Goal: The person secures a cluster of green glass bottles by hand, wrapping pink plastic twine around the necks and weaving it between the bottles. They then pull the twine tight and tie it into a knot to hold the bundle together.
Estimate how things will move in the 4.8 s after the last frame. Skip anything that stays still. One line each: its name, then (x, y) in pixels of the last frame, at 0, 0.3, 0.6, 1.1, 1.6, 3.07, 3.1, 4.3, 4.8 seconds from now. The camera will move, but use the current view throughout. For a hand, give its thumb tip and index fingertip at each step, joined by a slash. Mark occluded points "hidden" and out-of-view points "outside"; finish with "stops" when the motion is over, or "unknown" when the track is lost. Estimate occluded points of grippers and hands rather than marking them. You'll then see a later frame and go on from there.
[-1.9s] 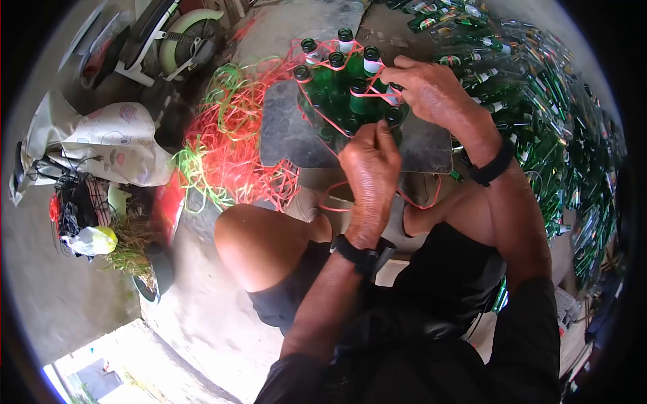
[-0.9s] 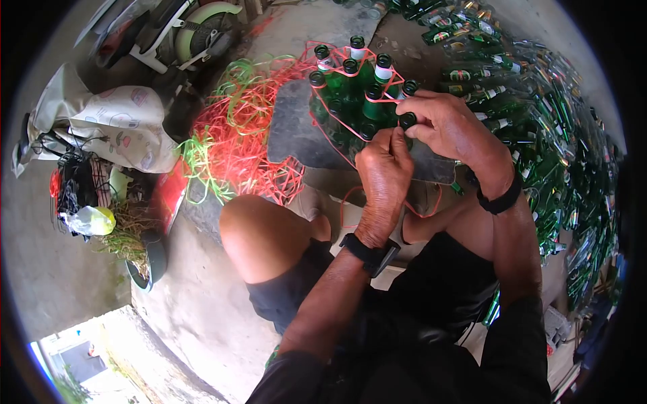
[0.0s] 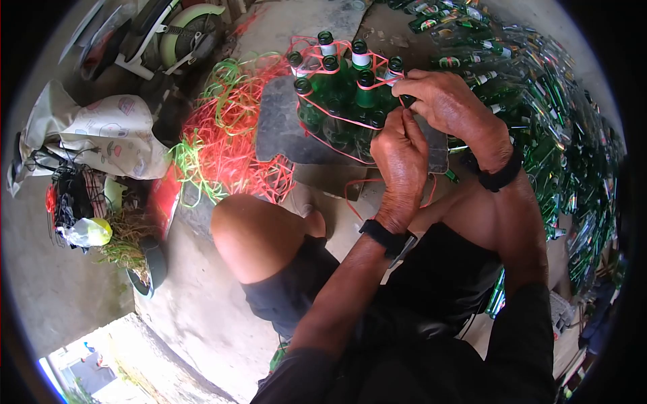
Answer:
length of pink plastic twine: (372, 126) (377, 129) (376, 130) (380, 130) (380, 128) (381, 126) (381, 126) (391, 126) (401, 124)
left hand: (405, 111)/(407, 111) (404, 119)/(401, 111) (402, 126)/(399, 116) (411, 126)/(410, 122) (403, 119)/(414, 132) (394, 122)/(410, 137) (393, 123)/(410, 140) (393, 142)/(406, 148) (409, 155)/(421, 167)
right hand: (416, 105)/(401, 91) (410, 107)/(399, 89) (410, 111)/(399, 92) (412, 108)/(398, 91) (417, 111)/(397, 98) (410, 113)/(404, 112) (410, 113)/(403, 111) (407, 99)/(406, 95) (402, 140)/(422, 144)

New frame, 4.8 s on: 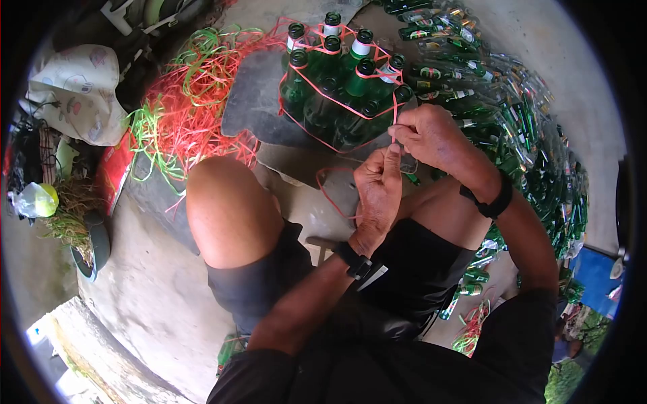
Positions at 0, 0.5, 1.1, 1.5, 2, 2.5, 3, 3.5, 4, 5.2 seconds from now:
length of pink plastic twine: (392, 116) (394, 113) (394, 110) (393, 108) (376, 116) (372, 118) (374, 116) (374, 117) (382, 104) (385, 100)
left hand: (395, 148)/(404, 162) (403, 148)/(410, 157) (393, 115)/(406, 120) (393, 123)/(400, 131) (382, 121)/(382, 131) (378, 120)/(380, 131) (377, 122)/(384, 133) (379, 120)/(388, 137) (381, 116)/(395, 131) (385, 111)/(402, 127)
right hand: (391, 132)/(410, 139) (395, 130)/(413, 138) (408, 133)/(415, 138) (419, 94)/(419, 94) (391, 102)/(396, 92) (393, 103)/(391, 92) (388, 95)/(378, 92) (393, 95)/(397, 95) (394, 80)/(398, 97) (400, 69)/(383, 62)

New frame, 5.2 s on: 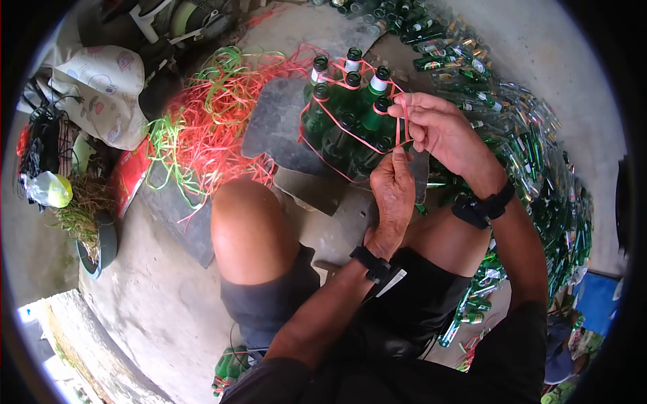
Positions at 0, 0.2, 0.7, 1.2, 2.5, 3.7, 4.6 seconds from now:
bundle of green glass bottles: (354, 118) (354, 118) (354, 118) (354, 118) (355, 121) (363, 120) (375, 117)
length of pink plastic twine: (398, 136) (398, 133) (397, 134) (396, 136) (392, 148) (392, 147) (399, 137)
left hand: (398, 147)/(412, 161) (397, 146)/(410, 159) (398, 146)/(412, 161) (398, 150)/(410, 164) (398, 179)/(399, 190) (395, 156)/(401, 161) (386, 135)/(380, 137)
right hand: (414, 108)/(399, 101) (411, 120)/(393, 98) (406, 129)/(384, 100) (396, 117)/(376, 102) (380, 109)/(378, 95) (420, 184)/(433, 187) (412, 136)/(405, 125)

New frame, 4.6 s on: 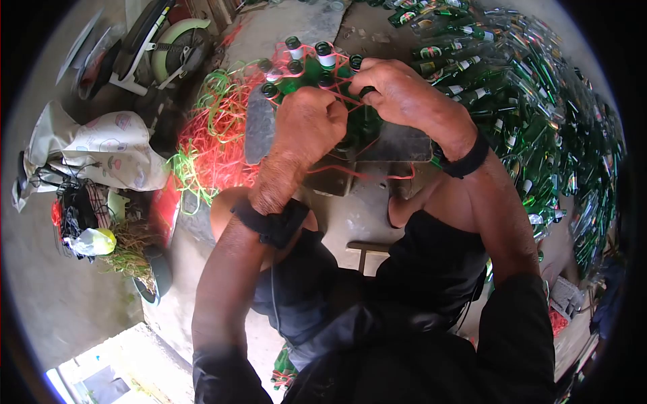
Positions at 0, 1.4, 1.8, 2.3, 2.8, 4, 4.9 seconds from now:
length of pink plastic twine: (349, 103) (341, 101) (339, 100) (333, 99) (335, 107) (331, 105) (330, 123)
left hand: (334, 106)/(329, 111) (316, 111)/(315, 113) (318, 114)/(315, 119) (319, 113)/(316, 119) (320, 115)/(318, 115) (321, 117)/(319, 116) (319, 131)/(323, 130)
right hand: (370, 95)/(357, 88) (369, 100)/(357, 92) (365, 103)/(355, 94) (349, 111)/(354, 105) stops

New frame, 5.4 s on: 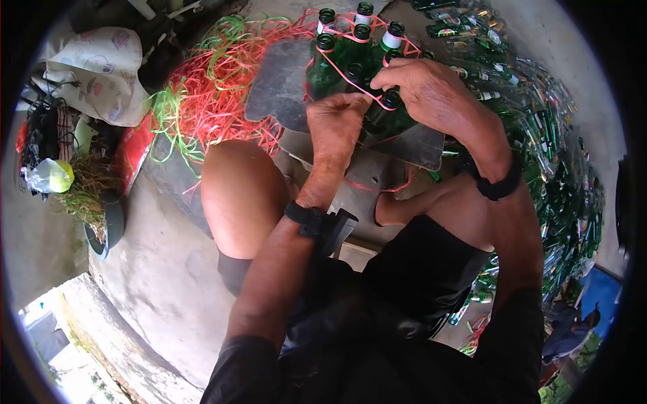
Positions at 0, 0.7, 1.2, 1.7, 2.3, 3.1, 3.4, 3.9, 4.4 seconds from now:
length of pink plastic twine: (378, 99) (373, 96) (373, 92) (385, 85) (389, 81) (385, 83) (383, 81) (376, 89) (376, 92)
left hand: (368, 97)/(366, 100) (364, 93)/(361, 110) (367, 89)/(365, 109) (372, 90)/(369, 108) (373, 94)/(376, 103) (371, 98)/(376, 102) (368, 96)/(377, 103) (354, 96)/(363, 97) (349, 92)/(352, 95)
right hand: (407, 88)/(382, 84) (407, 92)/(383, 99) (395, 77)/(386, 81) (414, 69)/(428, 60) (408, 46)/(416, 46) (399, 50)/(398, 54) (399, 50)/(397, 55) (390, 102)/(397, 89) (393, 107)/(398, 94)

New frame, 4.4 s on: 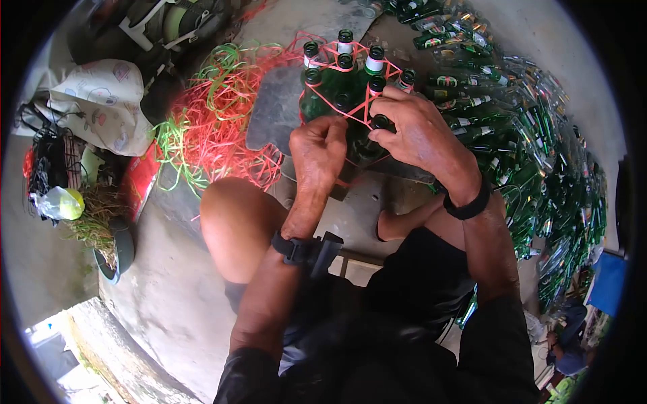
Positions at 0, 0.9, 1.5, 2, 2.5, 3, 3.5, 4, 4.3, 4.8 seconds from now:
length of pink plastic twine: (364, 117) (364, 115) (351, 110) (349, 110) (352, 111) (365, 110) (365, 109) (358, 113) stops
left hand: (339, 120)/(342, 123) (353, 96)/(345, 99) (343, 89)/(341, 86) (331, 85)/(327, 83) (321, 93)/(317, 94) (331, 101)/(325, 104) (353, 111)/(352, 109) (345, 123)/(346, 124) (346, 126)/(348, 128) (347, 120)/(347, 121)
right hand: (380, 131)/(383, 118) (377, 125)/(373, 120) (378, 130)/(373, 119) (380, 130)/(375, 117) (377, 135)/(376, 118) (396, 121)/(395, 112) (413, 111)/(404, 90) (409, 114)/(402, 92) (409, 113)/(402, 90) (397, 98)/(378, 86)

